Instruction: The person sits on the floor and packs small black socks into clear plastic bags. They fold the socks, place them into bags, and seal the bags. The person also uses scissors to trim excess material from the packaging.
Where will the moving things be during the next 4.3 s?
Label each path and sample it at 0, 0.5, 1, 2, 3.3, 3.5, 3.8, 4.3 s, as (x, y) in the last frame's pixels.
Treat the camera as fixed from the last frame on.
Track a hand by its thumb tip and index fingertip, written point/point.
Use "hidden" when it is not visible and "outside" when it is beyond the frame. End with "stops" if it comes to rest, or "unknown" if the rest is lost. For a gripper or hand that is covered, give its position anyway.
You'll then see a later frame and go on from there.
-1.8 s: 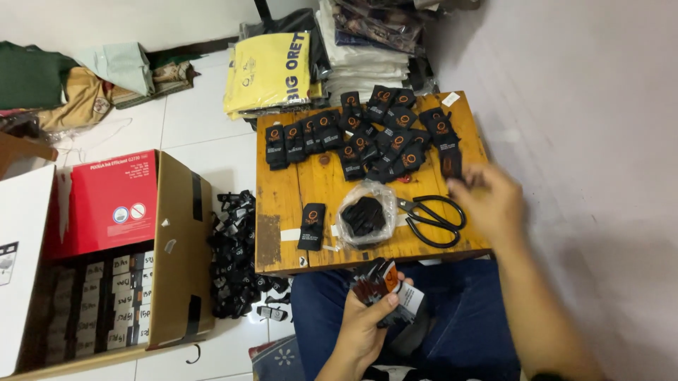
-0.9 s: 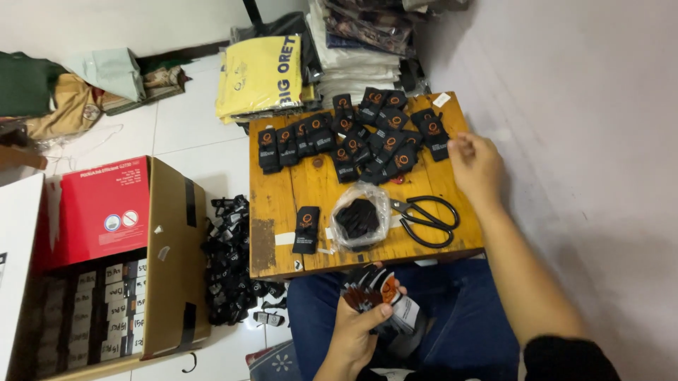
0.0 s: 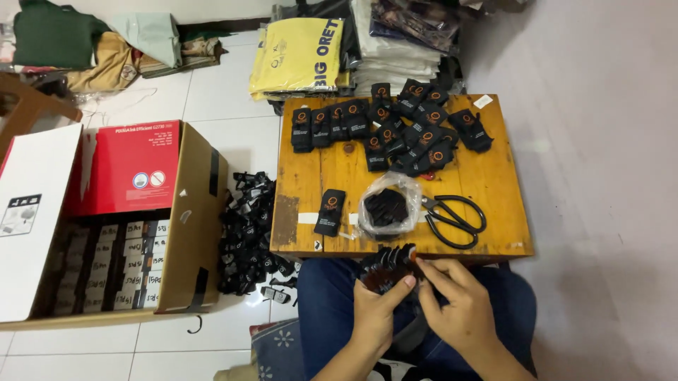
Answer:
bundle of black socks: (389, 269) (403, 282) (458, 269) (385, 234) (394, 240) (394, 241) (397, 228) (402, 238)
clear plastic bag: (389, 206) (389, 206) (389, 206) (389, 206) (373, 236) (374, 235) (376, 230) (385, 239)
left hand: (414, 275)/(406, 257) (350, 297)/(383, 253) (396, 285)/(381, 248) (370, 259)/(381, 253) (364, 242)/(354, 234) (363, 245)/(355, 236) (365, 250)/(373, 230) (392, 260)/(380, 246)
right hand: (421, 279)/(414, 257) (388, 320)/(418, 260) (456, 291)/(460, 252) (402, 258)/(381, 213) (400, 260)/(376, 225) (398, 259)/(380, 220) (406, 247)/(392, 211) (405, 258)/(396, 225)

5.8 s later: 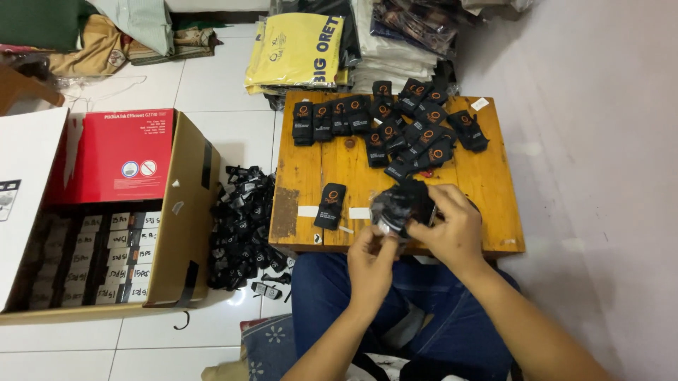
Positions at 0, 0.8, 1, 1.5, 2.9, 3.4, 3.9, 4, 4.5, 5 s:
bundle of black socks: (406, 206) (410, 227) (410, 223) (407, 213) (406, 210) (408, 213) hidden hidden hidden hidden
clear plastic bag: (394, 220) (404, 225) (403, 224) (398, 220) (399, 217) (403, 217) (411, 233) (415, 248) (421, 242) (438, 246)
left hand: (395, 236)/(396, 237) (393, 215)/(388, 215) (393, 218)/(385, 219) (384, 230)/(378, 210) (418, 240)/(371, 198) (407, 243)/(371, 195) (414, 259)/(403, 229) (411, 251)/(395, 245) (427, 285)/(432, 233) (434, 273)/(441, 228)
right hand: (408, 215)/(421, 187) (414, 243)/(407, 211) (417, 236)/(399, 200) (399, 225)/(401, 188) (402, 218)/(409, 199) (428, 227)/(419, 195) (428, 229)/(435, 227) (433, 244)/(437, 245) (429, 228)/(426, 227) (452, 211)/(450, 217)

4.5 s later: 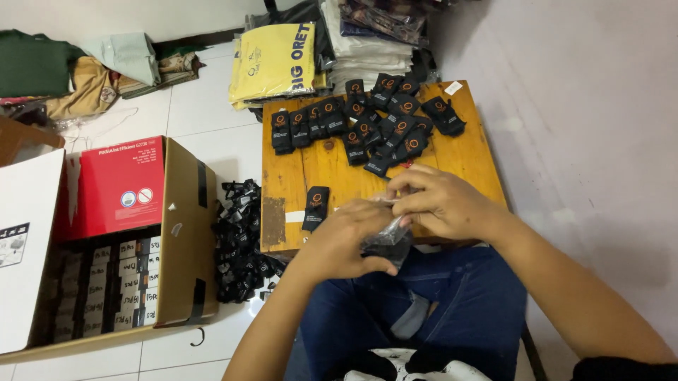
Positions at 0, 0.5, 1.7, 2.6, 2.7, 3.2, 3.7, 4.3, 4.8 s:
clear plastic bag: (389, 235) (405, 237) (402, 217) (386, 193) (387, 191) (388, 192) (392, 202) (388, 209) (386, 204)
left hand: (401, 275)/(400, 224) (408, 263)/(410, 218) (368, 269)/(366, 162) (388, 201)/(376, 182) (392, 201)/(382, 180) (391, 204)/(383, 192) (391, 229)/(371, 205) (406, 255)/(359, 176) (405, 249)/(365, 187)
right hand: (396, 220)/(395, 219) (417, 200)/(417, 206) (413, 190)/(415, 200) (397, 197)/(394, 167) (393, 191)/(391, 166) (404, 194)/(398, 166) (408, 219)/(412, 197) (421, 240)/(423, 159) (399, 241)/(421, 160)

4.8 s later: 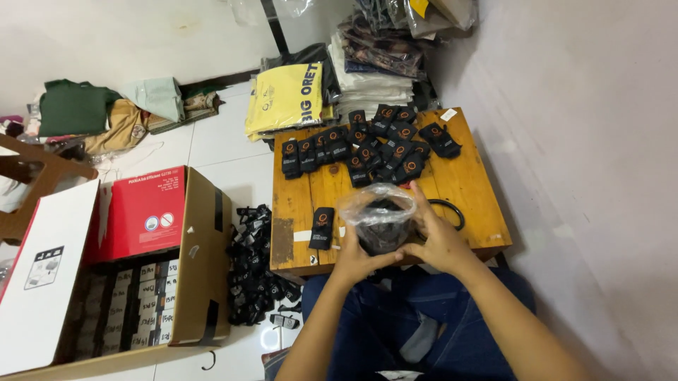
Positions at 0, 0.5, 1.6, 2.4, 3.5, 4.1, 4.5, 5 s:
clear plastic bag: (381, 220) (380, 223) (373, 216) (373, 196) stops
stack of black socks: (440, 140) (440, 140) (440, 140) (431, 142) (440, 141) (436, 142) (451, 132) (447, 146)
left hand: (400, 262)/(362, 205) (402, 253)/(364, 207) (391, 241)/(356, 205) (388, 224)/(349, 186) (330, 216)/(305, 199) (322, 209)/(305, 199) (318, 205)/(293, 198) (325, 211)/(293, 204)
right hand: (393, 253)/(409, 178) (394, 227)/(403, 218) (443, 299)/(446, 288) (429, 148)/(428, 133) (436, 147)/(438, 130) (431, 150)/(438, 127) (443, 138)/(460, 119) (438, 149)/(454, 133)

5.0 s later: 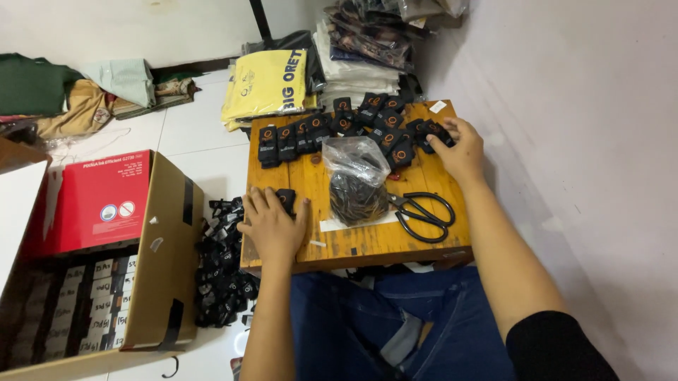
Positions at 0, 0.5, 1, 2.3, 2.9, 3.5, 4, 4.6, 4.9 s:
clear plastic bag: (357, 182) (357, 182) (357, 182) (392, 187) (417, 166) stops
stack of black socks: (439, 133) (436, 133) (439, 134) (446, 128) (493, 114) (287, 147) (284, 164) (293, 167) (292, 168)
left hand: (305, 199)/(269, 190) (305, 200)/(267, 191) (307, 209)/(269, 201) (375, 179)/(377, 166) (332, 140)/(334, 127) (287, 136)/(302, 125) (276, 137)/(294, 142) (305, 153)/(340, 159) (315, 153)/(324, 152)
right hand: (430, 136)/(447, 119) (428, 137)/(444, 122) (429, 139)/(444, 124) (456, 125)/(466, 117) (491, 128)/(525, 118) (321, 167)/(316, 138) (340, 189)/(334, 192) (312, 177)/(301, 174) (314, 191)/(306, 188)

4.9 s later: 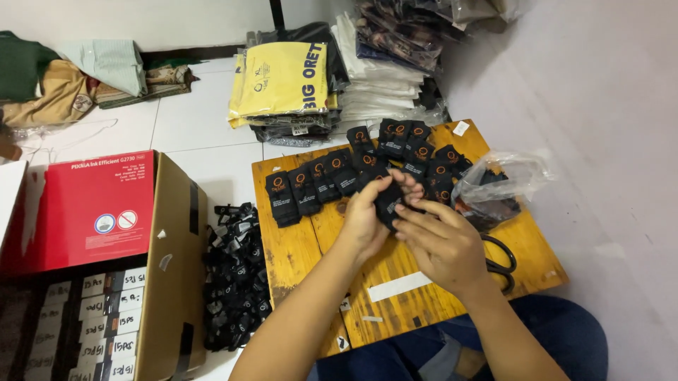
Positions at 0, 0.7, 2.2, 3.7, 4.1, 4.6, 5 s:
stack of black socks: (388, 201) (348, 189) (362, 186) (385, 190) (376, 185) (378, 185) (400, 199)
folded black sock with orange logo: (415, 186) (415, 186) (414, 212) (401, 299) (401, 296) (434, 256) (431, 199)
left hand: (390, 176)/(401, 175) (316, 154)/(343, 165) (366, 162)/(373, 165) (410, 184)/(414, 177) (397, 178)/(402, 172) (404, 188)/(403, 170) (431, 220)/(425, 183)
right hand: (403, 226)/(394, 223) (377, 231)/(380, 217) (418, 214)/(426, 197) (399, 203)/(396, 187) (399, 284)/(410, 267) (427, 267)/(435, 247) (426, 212)/(437, 194)

